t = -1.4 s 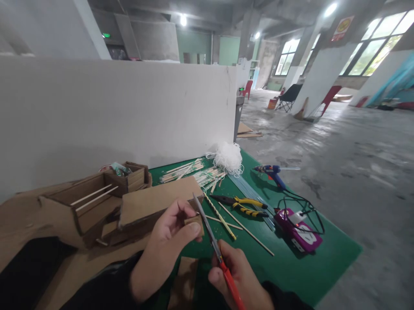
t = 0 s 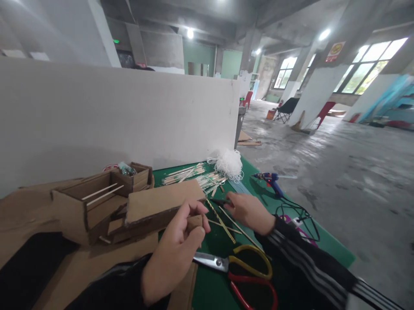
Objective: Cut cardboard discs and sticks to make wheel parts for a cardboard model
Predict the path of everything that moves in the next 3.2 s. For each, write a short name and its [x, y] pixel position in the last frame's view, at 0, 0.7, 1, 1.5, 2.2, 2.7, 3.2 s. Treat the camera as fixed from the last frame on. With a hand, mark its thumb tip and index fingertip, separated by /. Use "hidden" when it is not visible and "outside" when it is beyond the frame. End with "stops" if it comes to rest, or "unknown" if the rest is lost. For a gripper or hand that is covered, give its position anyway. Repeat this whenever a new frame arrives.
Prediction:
small cardboard piece: [195, 223] [191, 229] [189, 234] [185, 230] [191, 218] [188, 213] [196, 216]
short thin wooden stick: hidden hidden [155, 165] [160, 177] hidden hidden [132, 163]
left hand: [202, 226]/[205, 215] [193, 234]/[201, 227] [193, 237]/[197, 239] [184, 241]/[189, 231] [192, 229]/[197, 212] [194, 221]/[200, 203] [203, 225]/[207, 203]
right hand: [228, 207]/[228, 205] [213, 189]/[215, 184] [155, 170]/[160, 169] [160, 180]/[164, 185] [157, 178]/[157, 174] [154, 173]/[155, 167] [133, 164]/[135, 159]

